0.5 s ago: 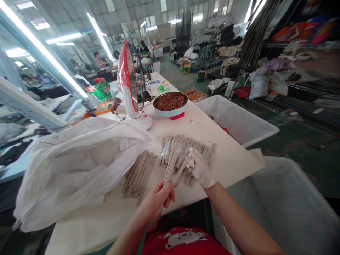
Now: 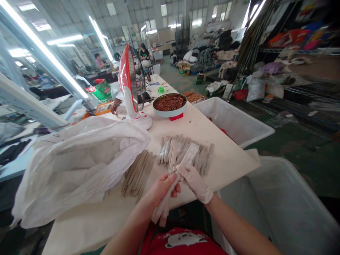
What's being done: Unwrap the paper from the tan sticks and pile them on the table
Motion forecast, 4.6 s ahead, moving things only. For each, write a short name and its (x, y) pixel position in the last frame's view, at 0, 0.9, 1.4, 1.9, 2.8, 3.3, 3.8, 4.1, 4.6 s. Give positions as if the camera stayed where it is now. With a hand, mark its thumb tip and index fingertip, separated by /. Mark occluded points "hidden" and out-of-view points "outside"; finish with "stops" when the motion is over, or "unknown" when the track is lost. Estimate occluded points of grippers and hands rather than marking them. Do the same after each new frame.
tan sticks with white wrapping: (170, 178) (164, 145) (164, 144) hidden hidden hidden hidden hidden hidden
tan sticks with white wrapping: hidden hidden (151, 163) (172, 172) (173, 171) (181, 165) (175, 164) (174, 171) (165, 149)
left hand: (176, 175)/(177, 184) (165, 153)/(165, 158) (161, 154)/(164, 158) (174, 174)/(174, 182) (176, 176)/(174, 181) (178, 173)/(176, 178) (175, 172)/(174, 179) (174, 176)/(174, 183) (164, 155)/(165, 160)
right hand: (180, 162)/(180, 170) (189, 154)/(184, 153) (184, 151)/(183, 155) (188, 146)/(188, 151) (183, 160)/(172, 166) (179, 163)/(176, 162) (182, 155)/(172, 156) (180, 161)/(172, 161) (191, 165)/(182, 164)

